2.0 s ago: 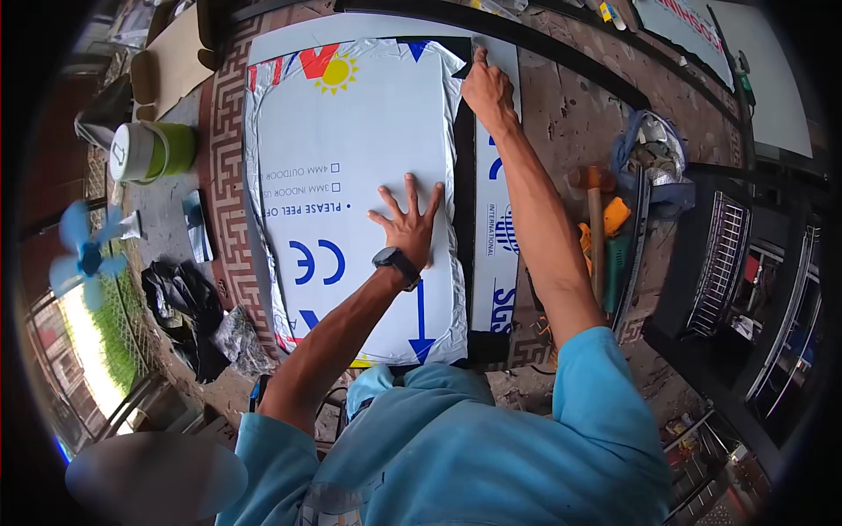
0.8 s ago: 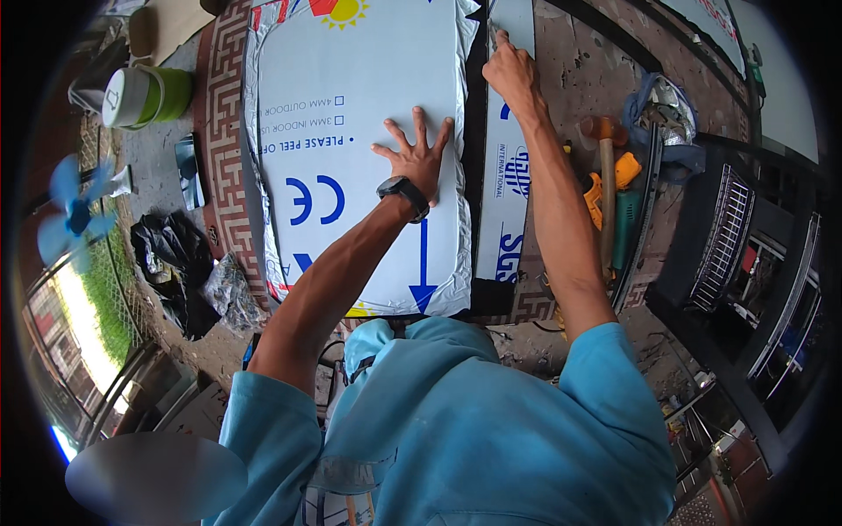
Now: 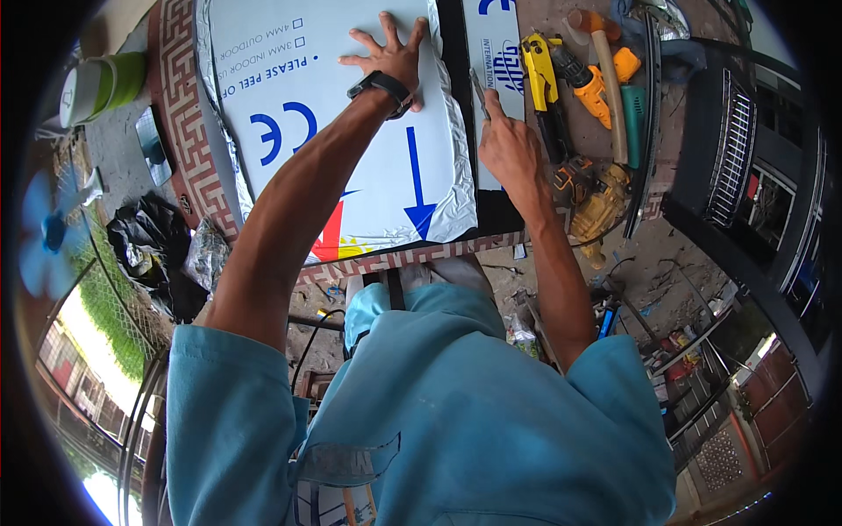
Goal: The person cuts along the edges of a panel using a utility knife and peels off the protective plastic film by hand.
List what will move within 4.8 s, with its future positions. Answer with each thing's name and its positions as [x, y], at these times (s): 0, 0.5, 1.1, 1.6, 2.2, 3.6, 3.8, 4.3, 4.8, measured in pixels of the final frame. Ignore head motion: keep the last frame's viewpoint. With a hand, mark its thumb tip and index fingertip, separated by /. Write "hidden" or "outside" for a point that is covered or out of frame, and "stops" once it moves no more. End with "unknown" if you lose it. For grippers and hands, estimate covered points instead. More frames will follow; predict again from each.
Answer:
utility knife: [483, 100] [488, 219] [505, 237] outside outside [487, 187] [482, 237] [513, 266] [595, 135]
left hand: [409, 101]/[426, 21] [416, 104]/[422, 14] [400, 102]/[412, 18] [397, 125]/[405, 36] unknown
right hand: [492, 128]/[494, 95] [493, 255]/[497, 221] [516, 267]/[521, 233] outside outside [494, 221]/[497, 186] [489, 274]/[493, 237] [517, 285]/[522, 251] [589, 149]/[606, 125]

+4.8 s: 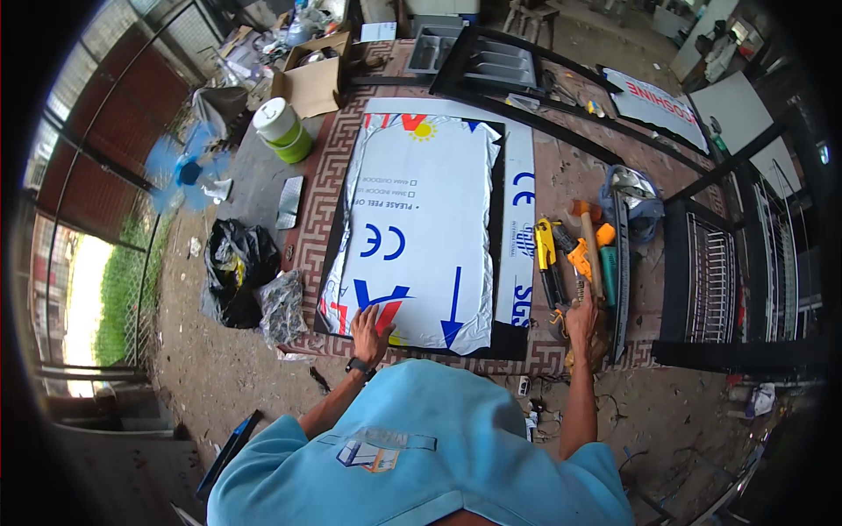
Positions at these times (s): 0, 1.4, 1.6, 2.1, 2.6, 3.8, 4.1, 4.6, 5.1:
utility knife: [580, 289] [526, 113] [533, 94] [609, 121] [610, 229] [653, 267] [646, 216] [607, 285] [633, 308]
black rectangular frame: [579, 99] [532, 82] [542, 82] [616, 115] hidden [620, 117] stops
narrow panel offcut strip: [622, 270] hidden hidden hidden [613, 222] [651, 218] [638, 176] [628, 190] [628, 190]
yellow hand riveter: [547, 256] [547, 256] [547, 256] [547, 256] [547, 256] [543, 254] [548, 256] [550, 251] [572, 256]
orange cordless drill: [581, 255] [581, 255] [581, 255] [581, 255] [581, 255] [581, 255] [581, 255] [581, 255] [601, 257]
green power drill: [609, 270] [609, 270] [609, 270] [609, 270] [609, 270] [609, 270] [609, 270] [609, 270] [630, 287]
left hand: [394, 326]/[376, 304] [418, 209]/[419, 182] [415, 210]/[417, 180] [421, 212]/[422, 183] [405, 203]/[411, 174] [554, 251]/[537, 258] [563, 258]/[542, 260] [557, 252]/[544, 253] [576, 262]/[571, 264]
right hand: [577, 300]/[588, 281] [530, 126]/[531, 113] [535, 108]/[539, 88] [606, 131]/[606, 120] [600, 230]/[610, 229] [641, 279]/[653, 274] [642, 226]/[654, 220] [592, 291]/[604, 293] [630, 329]/[634, 311]

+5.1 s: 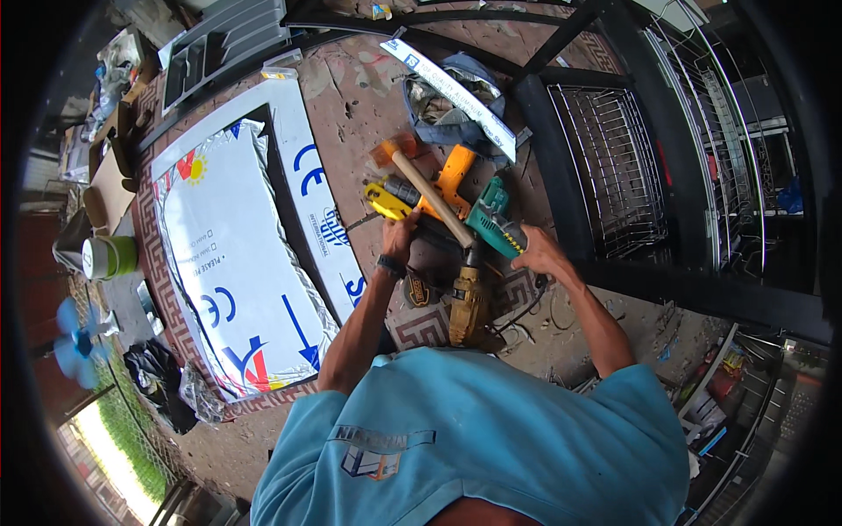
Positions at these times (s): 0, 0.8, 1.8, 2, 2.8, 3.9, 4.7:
utility knife: [510, 238] [496, 285] [545, 290] [528, 276] [460, 224] [433, 242] [433, 242]
wooden-handled mallet: [420, 184] [438, 165] stops
orange cordless drill: [438, 197] [456, 191] stops
green power drill: [492, 220] [499, 237] stops
worn yellow corded drill: [468, 308] [484, 303] [536, 317] [533, 255] stops
black and orange tape measure: [420, 288] [417, 286] [465, 273] [483, 275] stops
left hand: [416, 209]/[415, 210] [419, 280]/[390, 257] [452, 290]/[454, 251] [476, 288]/[486, 255] [268, 370]/[265, 367] [200, 309]/[200, 311] [201, 306]/[199, 314]
right hand: [516, 264]/[517, 235] [479, 301]/[487, 285] [531, 329]/[530, 288] [528, 256]/[539, 225] [453, 242]/[464, 219] [385, 266]/[402, 252] [382, 248]/[389, 250]

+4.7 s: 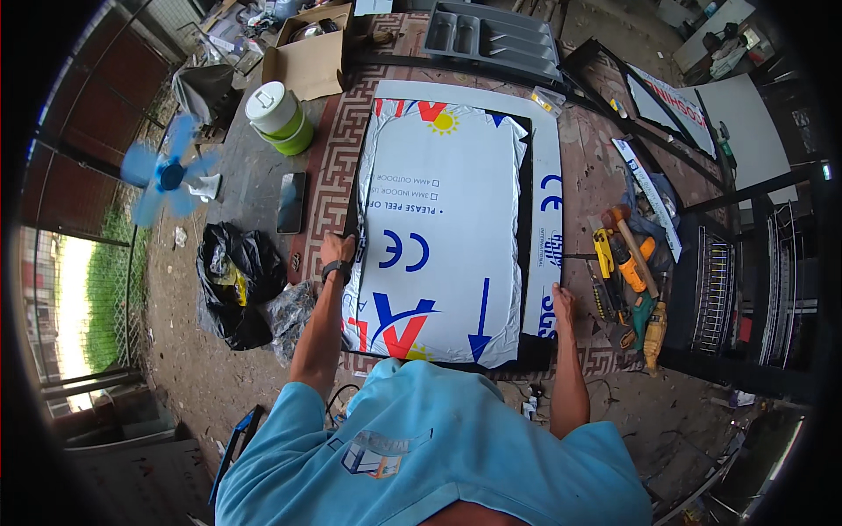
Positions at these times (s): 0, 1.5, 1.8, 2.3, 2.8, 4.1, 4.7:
black plastic bag: [239, 281] [239, 281] [239, 281] [231, 275] [248, 271] [261, 200] [254, 181]
left hand: [351, 234]/[336, 241] [298, 318]/[296, 313] [298, 320]/[290, 309] [261, 313]/[229, 325] [251, 285]/[220, 280] [269, 210]/[257, 181] [245, 219]/[224, 205]
right hand: [555, 284]/[552, 288] [561, 267]/[559, 273] [560, 264]/[561, 272] [463, 256]/[472, 243] [247, 242]/[253, 204] [296, 180]/[318, 130] [315, 203]/[326, 164]

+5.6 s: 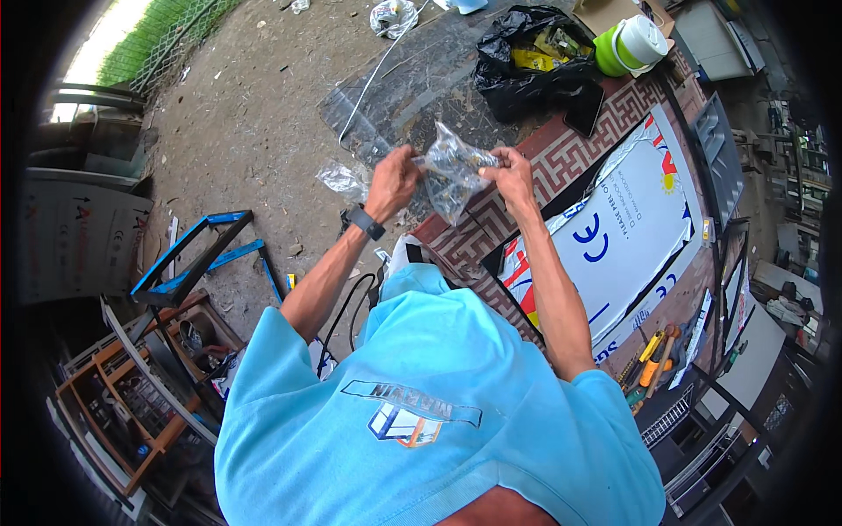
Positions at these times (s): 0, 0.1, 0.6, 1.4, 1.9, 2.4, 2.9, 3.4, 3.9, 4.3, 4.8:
stack of white film-covered panels: [616, 230] [616, 230] [616, 230] [616, 230] [616, 230] [616, 230] [616, 230] [616, 230] [616, 230] [602, 241] [589, 221]
clear bag of hardware: [451, 171] [447, 138] [420, 99] stops
small dark metal piece: [518, 159] [518, 159] [518, 159] [518, 159] [525, 157] [482, 141] hidden hidden hidden hidden hidden
small silver metal piece: hidden hidden [484, 171] [474, 157] [430, 153] stops
left hand: [421, 168]/[417, 158] [412, 133]/[407, 124] [465, 155]/[471, 125] [467, 161]/[473, 151] [514, 166]/[527, 156] [472, 147]/[482, 145] [475, 143]/[484, 130] [413, 263]/[417, 253] [403, 292]/[401, 279] [460, 244]/[450, 226] [462, 275]/[467, 270]
right hand: [483, 171]/[488, 154] [476, 136]/[483, 120] [576, 256]/[586, 251] [542, 386]/[554, 389] [542, 370]/[553, 372] [506, 384]/[515, 387] [531, 381]/[539, 379] [575, 366]/[586, 362] [571, 351]/[577, 347] [572, 362]/[575, 360] [600, 342]/[602, 338]

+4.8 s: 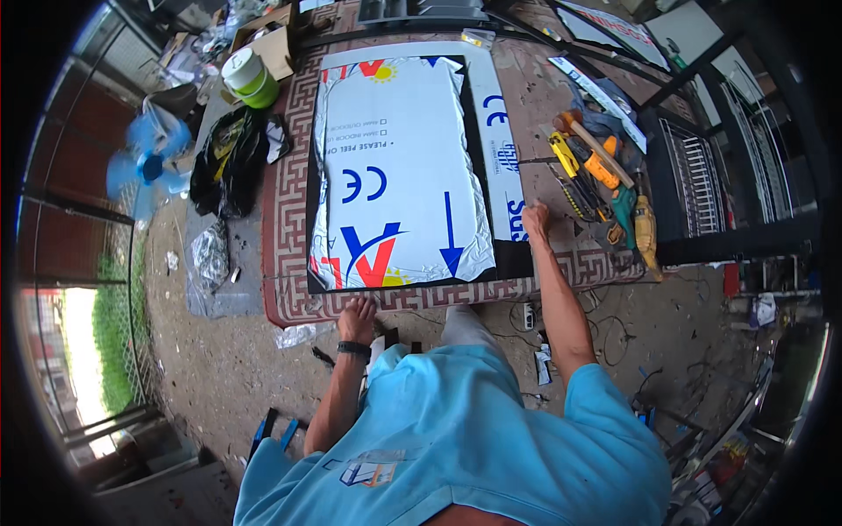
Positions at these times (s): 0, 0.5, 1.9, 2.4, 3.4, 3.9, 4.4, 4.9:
stack of white film-covered panels: [397, 164] [397, 164] [393, 182] [383, 236] [405, 230] [412, 214] [414, 195] [416, 182]
left hand: [349, 299]/[358, 293] [390, 274]/[398, 276] [384, 301]/[385, 305] [324, 358]/[328, 359] [283, 269]/[283, 273] [298, 245]/[296, 248] [302, 225]/[298, 231] [307, 213]/[304, 217]
right hand: [530, 209]/[533, 205] [518, 208]/[522, 210] [505, 128]/[495, 136] [517, 230]/[510, 231] [495, 327]/[488, 327] [501, 315]/[496, 316] [503, 295]/[498, 298] [508, 281]/[503, 286]

